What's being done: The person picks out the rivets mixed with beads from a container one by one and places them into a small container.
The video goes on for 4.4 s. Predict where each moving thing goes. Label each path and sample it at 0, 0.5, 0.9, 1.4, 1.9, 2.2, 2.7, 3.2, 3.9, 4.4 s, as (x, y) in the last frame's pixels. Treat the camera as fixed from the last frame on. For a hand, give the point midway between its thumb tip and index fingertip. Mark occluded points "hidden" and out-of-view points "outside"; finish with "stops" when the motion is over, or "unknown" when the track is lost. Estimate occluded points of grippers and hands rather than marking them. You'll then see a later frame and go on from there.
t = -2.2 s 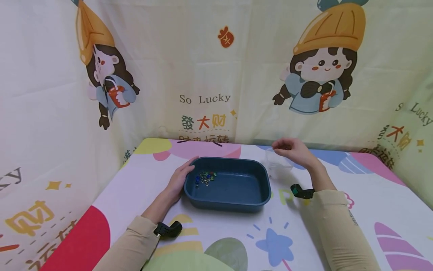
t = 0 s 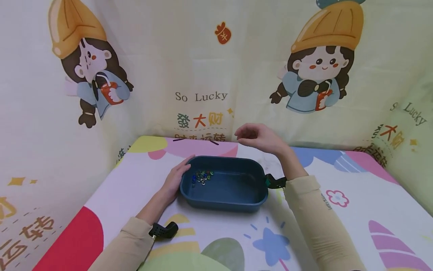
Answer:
right hand: (237, 139) (227, 144) (221, 148) (216, 156) (213, 162) (211, 166) (209, 174) (206, 180) (204, 189) (207, 192)

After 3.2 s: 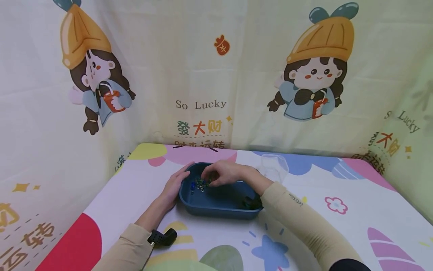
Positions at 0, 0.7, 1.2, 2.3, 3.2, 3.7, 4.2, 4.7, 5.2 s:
small silver rivet: hidden hidden hidden (209, 188) (213, 168) (234, 158) (244, 158) (255, 154) (265, 154)
right hand: (205, 185) (203, 194) (206, 197) (210, 189) (213, 169) (234, 160) (244, 159) (254, 154) (265, 154)

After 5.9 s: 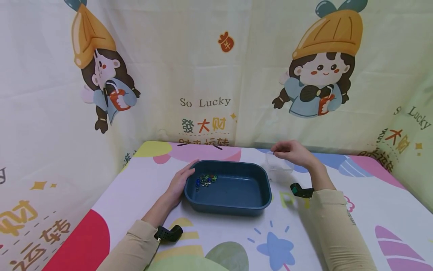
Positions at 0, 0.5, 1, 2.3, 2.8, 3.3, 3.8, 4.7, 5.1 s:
right hand: (274, 154) (272, 152) (262, 147) (230, 146) (220, 154) (214, 160) (210, 168) (207, 181) (206, 185)

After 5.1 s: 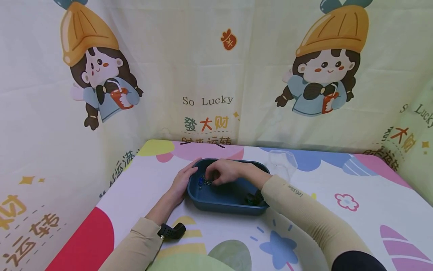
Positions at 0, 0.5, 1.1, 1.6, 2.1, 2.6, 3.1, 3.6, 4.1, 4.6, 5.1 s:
small silver rivet: hidden hidden hidden hidden hidden (214, 175) (218, 164) (228, 156) (238, 150) (251, 146) (259, 144)
right hand: (209, 184) (208, 187) (211, 190) (215, 189) (214, 186) (213, 176) (217, 164) (227, 157) (238, 151) (251, 146) (260, 144)

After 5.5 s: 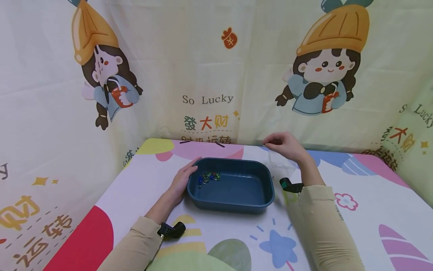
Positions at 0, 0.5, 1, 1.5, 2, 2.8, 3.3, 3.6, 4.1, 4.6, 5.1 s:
small silver rivet: (264, 145) (271, 147) (277, 149) hidden hidden hidden hidden hidden hidden hidden hidden
right hand: (265, 145) (272, 147) (278, 148) (271, 146) (265, 143) (247, 146) (238, 147) (234, 150) (226, 157) (219, 165) (218, 169)

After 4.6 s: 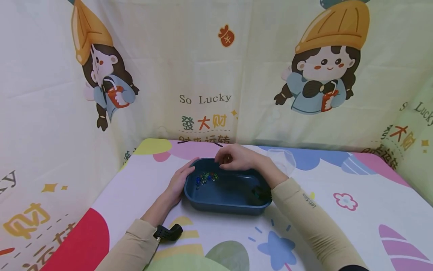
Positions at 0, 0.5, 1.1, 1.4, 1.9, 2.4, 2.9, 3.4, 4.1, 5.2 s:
small silver rivet: hidden hidden hidden hidden hidden hidden hidden (216, 186) (217, 171) (243, 152)
right hand: (217, 166) (216, 170) (213, 176) (213, 181) (212, 185) (213, 187) (215, 188) (215, 188) (219, 171) (244, 151)

